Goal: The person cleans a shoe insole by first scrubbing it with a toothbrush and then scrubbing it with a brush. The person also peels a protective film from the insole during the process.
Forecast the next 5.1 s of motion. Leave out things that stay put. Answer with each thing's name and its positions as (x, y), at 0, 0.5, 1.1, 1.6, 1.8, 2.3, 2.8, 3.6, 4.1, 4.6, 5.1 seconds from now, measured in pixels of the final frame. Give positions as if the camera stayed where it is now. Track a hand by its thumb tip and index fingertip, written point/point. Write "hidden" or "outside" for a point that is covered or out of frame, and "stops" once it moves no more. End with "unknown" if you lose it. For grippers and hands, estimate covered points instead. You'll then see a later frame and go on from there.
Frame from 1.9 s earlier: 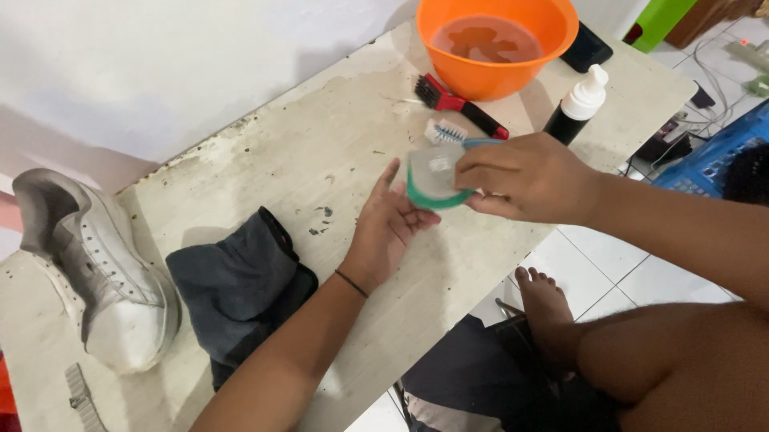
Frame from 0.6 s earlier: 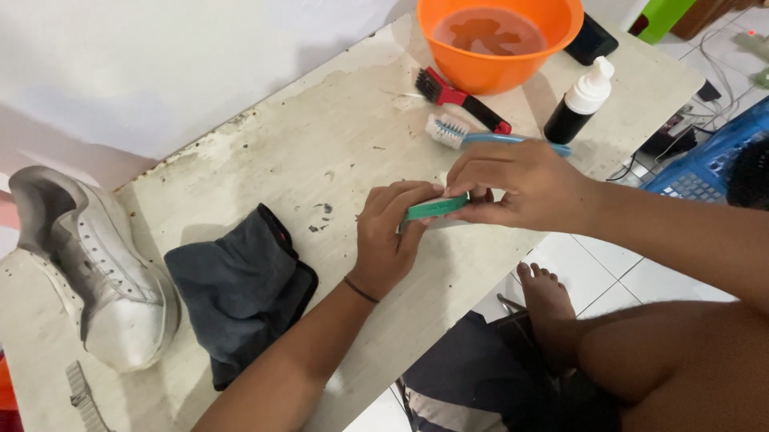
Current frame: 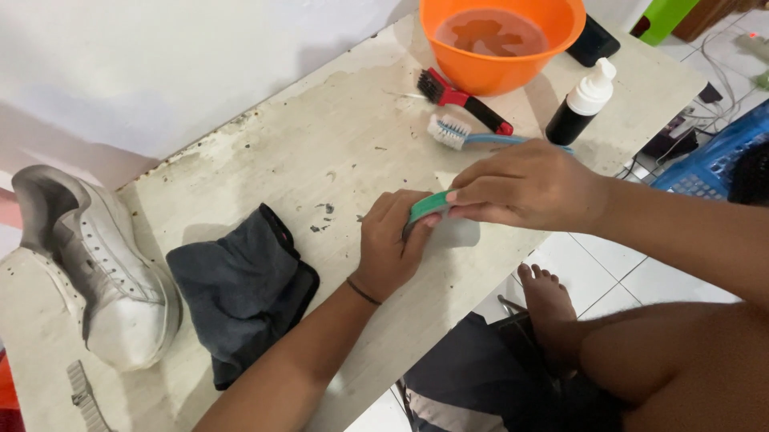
green and grey shoe insole: (430, 208) (429, 212) (443, 223) (446, 220) (444, 215) (441, 218) (430, 209) (432, 209) (435, 210) (428, 212) (427, 209)
left hand: (437, 216)/(437, 200) (444, 214)/(443, 196) (451, 219)/(456, 209) (448, 217)/(454, 205) (444, 215)/(448, 202) (448, 216)/(451, 204) (429, 210)/(424, 202) (437, 215)/(429, 198) (432, 211)/(434, 202) (428, 208)/(424, 208) (430, 206)/(425, 207)
right hand: (459, 213)/(448, 203) (458, 212)/(448, 201) (463, 214)/(452, 209) (473, 204)/(469, 205) (469, 198)/(462, 198) (468, 208)/(454, 203) (480, 186)/(489, 195) (462, 204)/(449, 196) (456, 203)/(450, 199) (443, 213)/(444, 219) (444, 204)/(443, 206)

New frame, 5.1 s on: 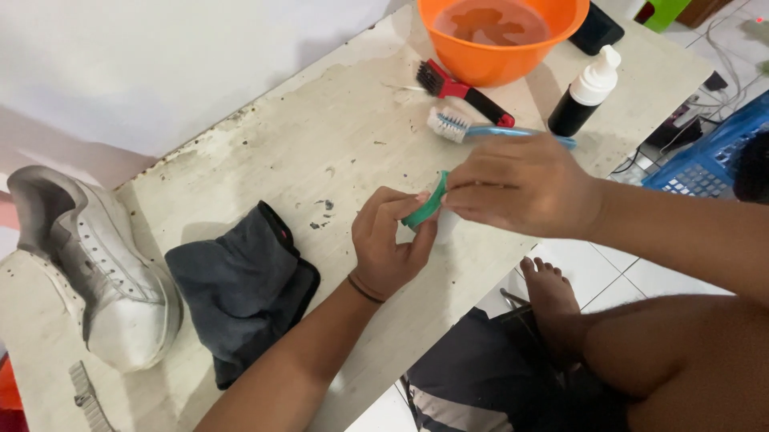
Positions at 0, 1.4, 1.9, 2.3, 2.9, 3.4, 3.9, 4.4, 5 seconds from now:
green and grey shoe insole: (428, 205) (441, 198) (433, 181) (427, 171) (446, 210) (465, 226) (428, 165) (406, 214) (410, 231)
left hand: (431, 202)/(425, 203) (419, 235)/(421, 171) (421, 187)/(419, 163) (413, 179)/(404, 148) (426, 192)/(436, 188) (455, 217)/(456, 200) (316, 171)/(388, 170) (312, 169)/(379, 155) (360, 164)/(374, 201)
right hand: (445, 200)/(444, 201) (477, 177)/(462, 159) (492, 199)/(469, 124) (504, 203)/(466, 135) (492, 213)/(446, 162) (509, 131)/(491, 117) (536, 191)/(516, 196) (509, 251)/(477, 243) (511, 261)/(473, 245)

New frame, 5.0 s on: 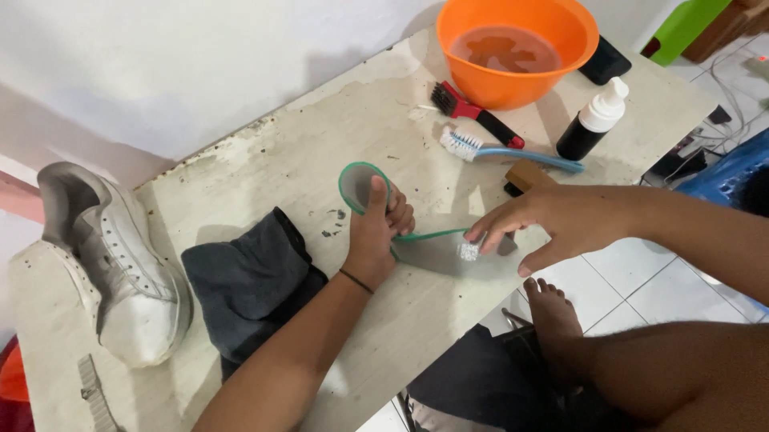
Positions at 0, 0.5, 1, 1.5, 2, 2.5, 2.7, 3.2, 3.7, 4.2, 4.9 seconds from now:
green and grey shoe insole: (421, 242) (439, 227) (462, 241) (454, 235) (452, 237) (451, 234) (453, 232) (458, 231) (456, 234) (450, 229) (459, 211)
left hand: (377, 175)/(387, 211) (404, 176)/(415, 169) (467, 276)/(467, 194) (466, 262)/(462, 209) (453, 252)/(462, 217) (456, 238)/(457, 219) (453, 234)/(454, 222) (457, 236)/(458, 223) (455, 236)/(456, 225) (463, 239)/(456, 216) (453, 229)/(449, 187)
right hand: (519, 277)/(481, 259) (491, 251)/(475, 244) (492, 257)/(466, 209) (486, 243)/(470, 210) (487, 241)/(484, 223) (478, 231)/(480, 220) (478, 230)/(481, 223) (473, 235)/(485, 223) (480, 234)/(489, 232) (472, 243)/(474, 219) (544, 184)/(523, 164)

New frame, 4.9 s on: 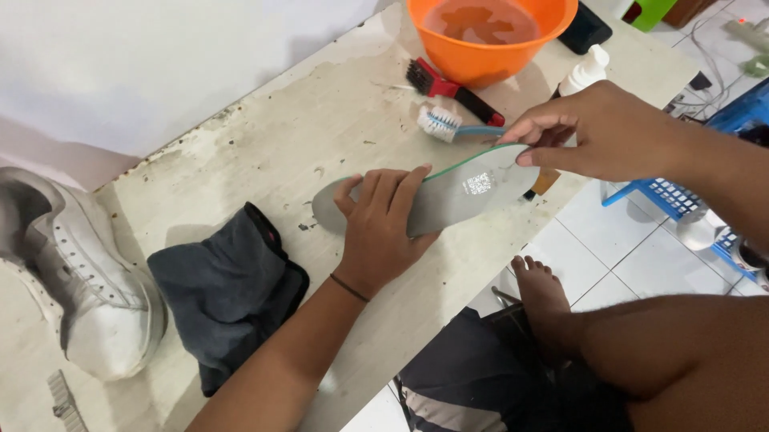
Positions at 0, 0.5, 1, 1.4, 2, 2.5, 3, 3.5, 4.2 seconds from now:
green and grey shoe insole: (439, 197) (432, 204) (423, 209) (419, 209) (414, 216) (418, 218) (420, 213) stops
left hand: (434, 216)/(426, 172) (427, 201)/(435, 189) (416, 194)/(427, 181) (421, 196)/(423, 171) (446, 225)/(420, 174) (440, 209)/(420, 179) (439, 209)/(424, 179) (426, 240)/(424, 175) (432, 214)/(424, 179)
right hand: (525, 164)/(502, 143) (496, 204)/(467, 162) (481, 229)/(450, 180) (470, 229)/(440, 178) (449, 239)/(431, 191) (450, 252)/(426, 198) (455, 230)/(450, 188) (463, 217)/(480, 187) (463, 217)/(457, 186)

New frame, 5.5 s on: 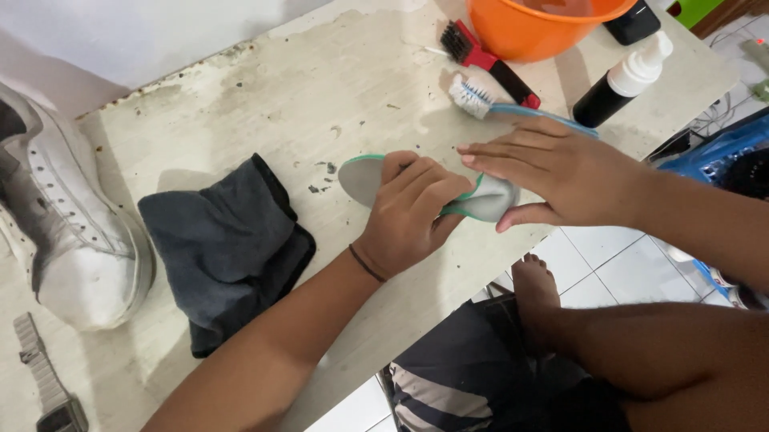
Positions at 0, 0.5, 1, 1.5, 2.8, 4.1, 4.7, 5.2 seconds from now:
green and grey shoe insole: (463, 196) (477, 210) (476, 212) (467, 197) (471, 189) (470, 195) (467, 182) (474, 190)
left hand: (461, 190)/(468, 188) (477, 223)/(486, 203) (503, 220)/(512, 223) (468, 192)/(470, 182) (471, 187)/(476, 185) (474, 192)/(480, 192) (482, 207)/(468, 150) (474, 232)/(471, 162)
right hand: (500, 229)/(467, 161) (518, 217)/(503, 192) (485, 215)/(498, 215) (499, 190)/(494, 151) (478, 218)/(489, 174) (470, 216)/(493, 189) (510, 198)/(495, 134) (520, 220)/(507, 141)

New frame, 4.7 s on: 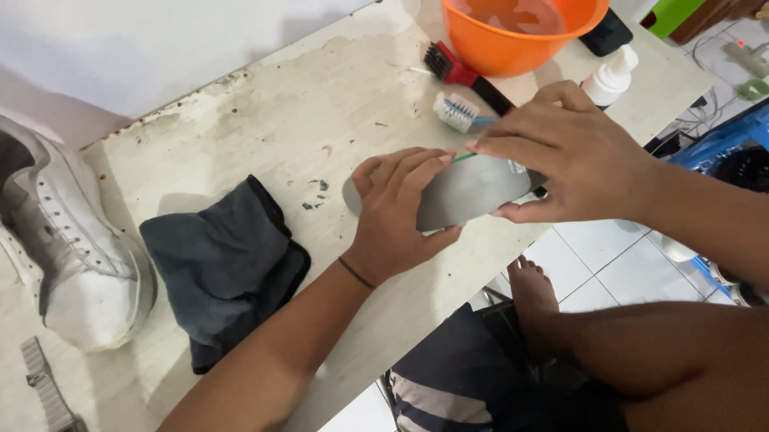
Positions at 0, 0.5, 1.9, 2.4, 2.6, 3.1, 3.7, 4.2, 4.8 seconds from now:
green and grey shoe insole: (451, 192) (460, 199) (453, 207) (452, 208) (454, 210) (449, 208) (447, 227) (450, 208) (461, 206)
wooden brush with black bristles: hidden hidden (518, 175) (512, 188) (506, 184) (505, 195) (439, 209) (498, 195) (519, 192)
left hand: (466, 215)/(449, 163) (463, 240)/(456, 173) (460, 245)/(446, 191) (463, 247)/(446, 189) (463, 250)/(448, 192) (459, 251)/(445, 191) (464, 244)/(441, 164) (461, 249)/(440, 181) (462, 245)/(445, 175)
right hand: (493, 206)/(474, 147) (504, 226)/(488, 152) (542, 181)/(517, 153) (548, 189)/(540, 177) (531, 186)/(532, 168) (547, 183)/(512, 185) (456, 216)/(455, 200) (540, 192)/(535, 202) (560, 181)/(553, 195)

